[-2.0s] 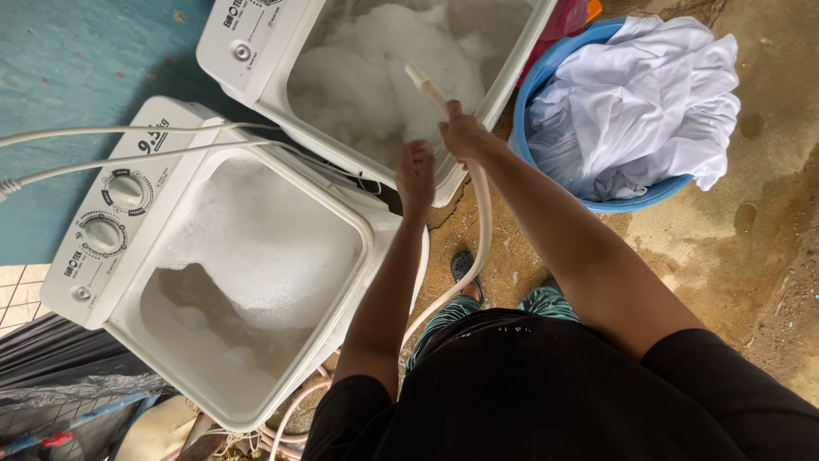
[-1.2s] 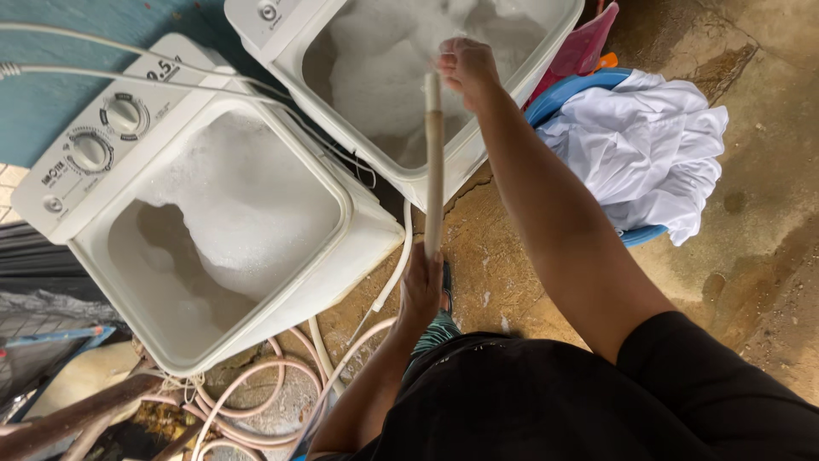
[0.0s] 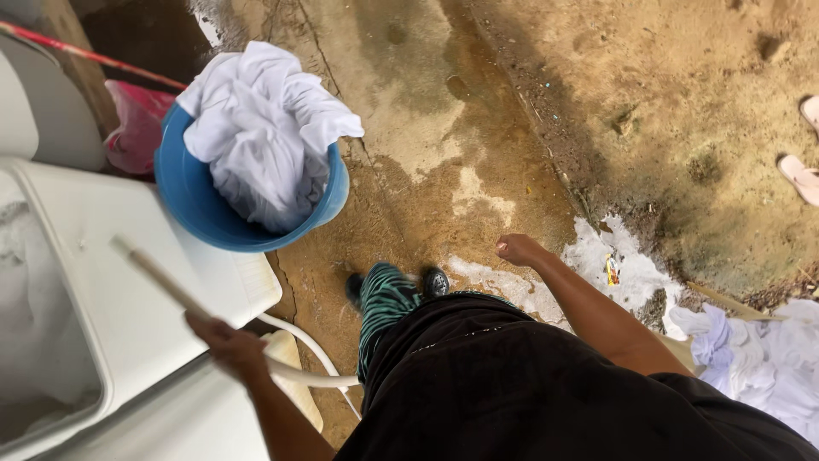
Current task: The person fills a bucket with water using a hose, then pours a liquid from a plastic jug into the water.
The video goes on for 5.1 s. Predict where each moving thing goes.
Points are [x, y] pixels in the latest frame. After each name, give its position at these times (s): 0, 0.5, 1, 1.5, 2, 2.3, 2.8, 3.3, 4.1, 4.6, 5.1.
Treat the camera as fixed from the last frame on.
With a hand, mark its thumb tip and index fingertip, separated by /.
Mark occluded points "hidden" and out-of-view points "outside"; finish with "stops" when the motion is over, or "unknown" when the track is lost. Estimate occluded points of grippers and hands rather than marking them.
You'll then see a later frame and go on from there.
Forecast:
white garden hose: [186, 301] [397, 155] outside [463, 8] [477, 1] outside [437, 21] [472, 13] [507, 81] [438, 48] [444, 9]
left hand: [212, 322]/[182, 316] [399, 176]/[378, 160] [452, 20]/outside [466, 24]/[451, 10] [485, 17]/[468, 3] [480, 6]/outside [449, 33]/[429, 20] [480, 32]/[460, 18] [521, 63]/[491, 65] [460, 49]/[429, 38] [452, 5]/outside
right hand: [494, 252]/[495, 245] [518, 201]/[516, 198] [569, 83]/[566, 85] outside outside outside outside outside [464, 88]/[470, 88] [382, 30]/[383, 23] outside

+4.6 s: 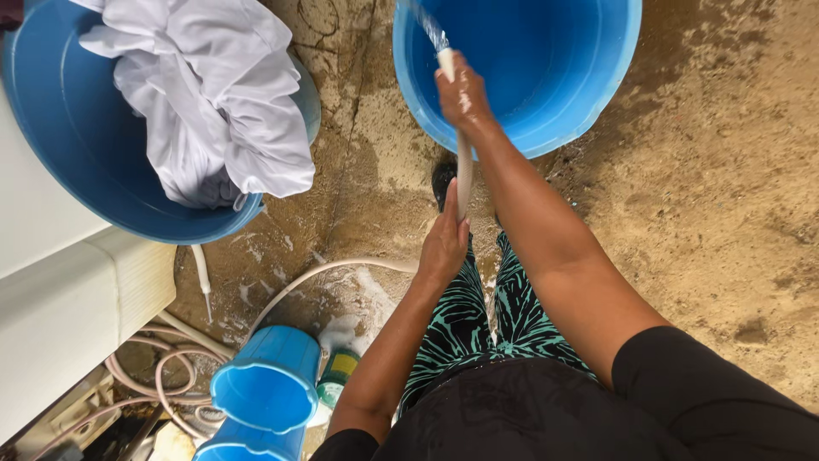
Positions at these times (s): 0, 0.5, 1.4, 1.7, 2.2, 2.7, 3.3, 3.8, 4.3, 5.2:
white garden hose: [463, 173] [508, 139] [486, 129] [486, 142] [549, 132] [528, 140] [419, 65] [427, 78] [450, 87] [502, 178]
large blue plastic bucket: [517, 54] [517, 54] [517, 54] [516, 60] [533, 21] [527, 35] [476, 76] [446, 139] [517, 10] [533, 30]
left hand: [466, 220]/[448, 180] [504, 167]/[501, 130] [483, 147]/[479, 125] [479, 148]/[476, 134] [538, 153]/[537, 132] [524, 154]/[521, 137] [417, 87]/[405, 57] [423, 105]/[410, 71] [451, 111]/[436, 82] [502, 199]/[485, 197]
right hand: [438, 70]/[453, 52] [528, 65]/[545, 54] [515, 120]/[515, 106] [502, 171]/[497, 150] [517, 126]/[519, 115] [517, 136]/[522, 142] [579, 105]/[570, 78] [583, 142]/[552, 114] [499, 86]/[501, 74] [522, 153]/[501, 161]

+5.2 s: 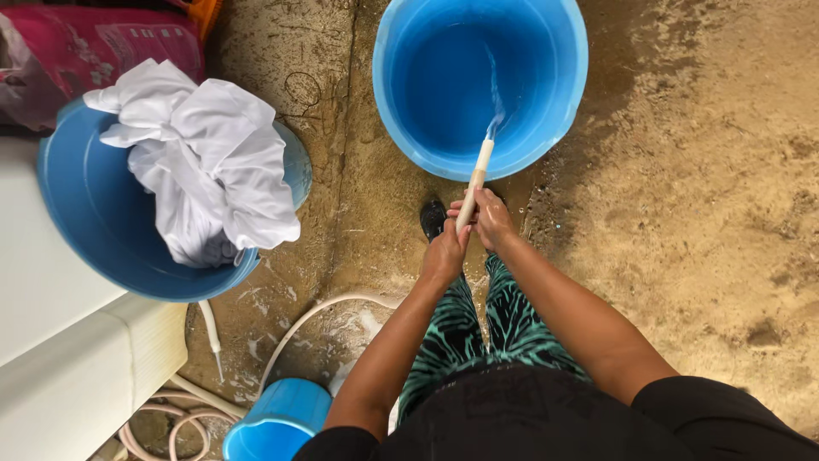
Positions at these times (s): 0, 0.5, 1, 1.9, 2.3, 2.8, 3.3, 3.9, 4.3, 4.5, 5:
white garden hose: [467, 209] [460, 248] [433, 259] [421, 273] [489, 272] [415, 307] [436, 318] [439, 296] [449, 304] [461, 324] [465, 343]
left hand: [468, 227]/[455, 227] [461, 280]/[451, 265] [405, 327]/[396, 312] [399, 336]/[397, 311] [445, 352]/[444, 334] [385, 339]/[385, 317] [365, 297]/[367, 280] [435, 317]/[428, 271] [429, 332]/[444, 309] [397, 298]/[406, 283] [348, 265]/[351, 262]
right hand: [482, 184]/[466, 193] [487, 186]/[469, 197] [481, 161]/[475, 168] [465, 192]/[466, 192] [541, 186]/[533, 186] [452, 251]/[447, 248] [465, 271]/[470, 260] [452, 267]/[459, 254] [472, 246]/[484, 235] [471, 269]/[478, 263] [485, 289]/[495, 285]

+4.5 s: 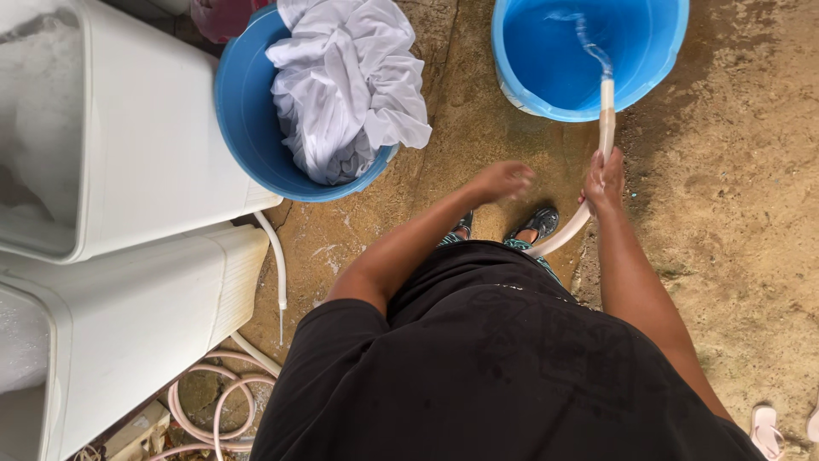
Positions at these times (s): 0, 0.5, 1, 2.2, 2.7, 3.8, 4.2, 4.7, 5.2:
white garden hose: [582, 215] [582, 238] [549, 228] [540, 218] [531, 217] [552, 175] [548, 181] [546, 191] [547, 193]
left hand: [526, 183]/[530, 176] [484, 148]/[485, 149] [553, 187]/[548, 161] [547, 211]/[539, 213] [539, 210]/[525, 219] [537, 190]/[530, 202] [532, 196]/[526, 208] [531, 203]/[527, 213] [534, 205]/[523, 220]
right hand: [602, 151]/[604, 154] [610, 177]/[617, 178] [568, 167]/[568, 173] [559, 161]/[562, 172] [553, 158]/[557, 169] [582, 114]/[583, 124] [568, 128]/[572, 135] [569, 138]/[571, 149] [568, 142]/[576, 148]

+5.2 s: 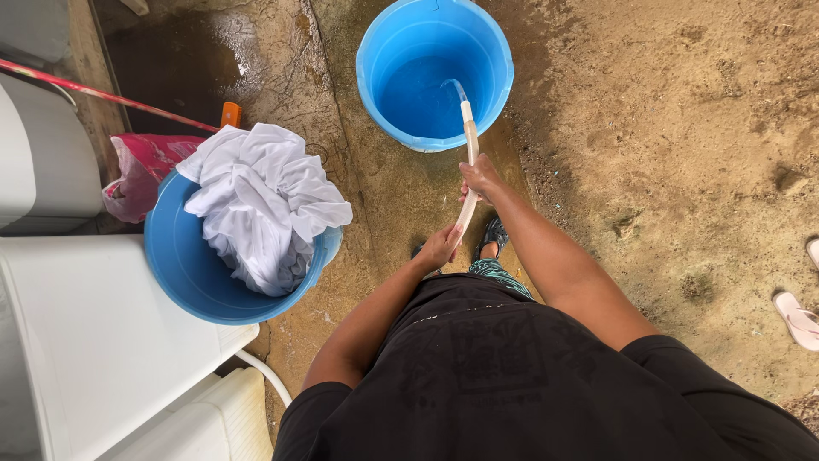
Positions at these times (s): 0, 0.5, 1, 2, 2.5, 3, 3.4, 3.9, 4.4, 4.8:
white garden hose: [467, 210] [467, 211] [468, 210] [471, 211] [473, 211] [472, 212] [475, 211] [471, 207] [459, 199] [454, 198]
right hand: [460, 163]/[471, 164] [460, 165]/[469, 166] [459, 165]/[469, 166] [465, 165]/[475, 164] [465, 165]/[472, 165] [463, 166]/[470, 165] [465, 167]/[472, 166] [461, 164]/[468, 163] [449, 160]/[466, 153] [444, 165]/[467, 123]

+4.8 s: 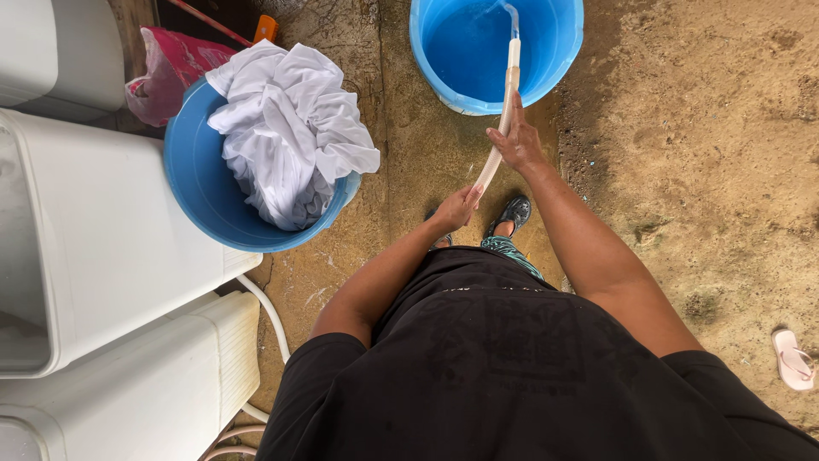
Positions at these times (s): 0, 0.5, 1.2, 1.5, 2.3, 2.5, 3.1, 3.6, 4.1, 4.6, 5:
white garden hose: [490, 168] [490, 171] [491, 167] [486, 166] [503, 158] [512, 157] [512, 152] [516, 160] [525, 171] [512, 169] [508, 172]
left hand: [480, 186]/[480, 202] [482, 187]/[477, 206] [482, 185]/[477, 206] [480, 183]/[477, 203] [497, 174]/[489, 188] [504, 175]/[496, 185] [507, 170]/[501, 177] [513, 176]/[504, 186] [517, 185]/[506, 200] [504, 186]/[496, 196] [500, 189]/[490, 208]
right hand: [487, 130]/[524, 88] [490, 137]/[521, 97] [490, 135]/[520, 97] [483, 130]/[515, 91] [502, 123]/[535, 80] [512, 126]/[543, 85] [512, 118]/[535, 80] [518, 126]/[545, 89] [528, 138]/[555, 102] [515, 138]/[542, 100] [511, 142]/[542, 103]

